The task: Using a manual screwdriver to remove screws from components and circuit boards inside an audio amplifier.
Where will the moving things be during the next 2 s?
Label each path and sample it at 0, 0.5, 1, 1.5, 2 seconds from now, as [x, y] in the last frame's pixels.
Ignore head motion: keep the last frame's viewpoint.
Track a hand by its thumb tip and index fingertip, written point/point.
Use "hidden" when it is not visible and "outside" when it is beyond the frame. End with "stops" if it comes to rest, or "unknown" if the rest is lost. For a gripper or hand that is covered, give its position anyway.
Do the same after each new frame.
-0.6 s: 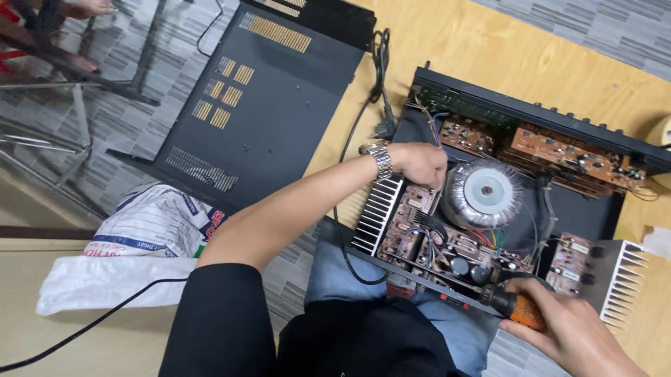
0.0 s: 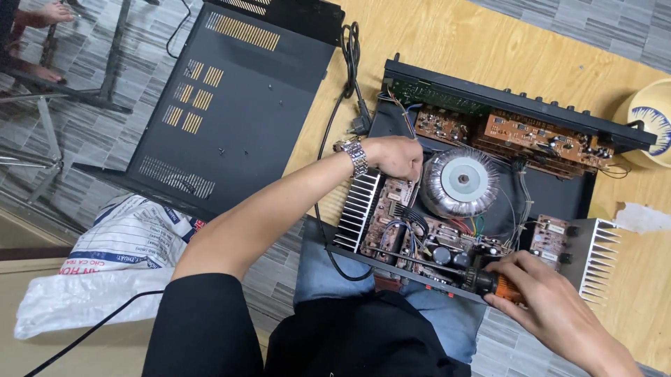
right hand: [491, 301]/[493, 272] [501, 294]/[490, 272] [498, 308]/[501, 278] [495, 311]/[493, 280] [502, 312]/[499, 284]

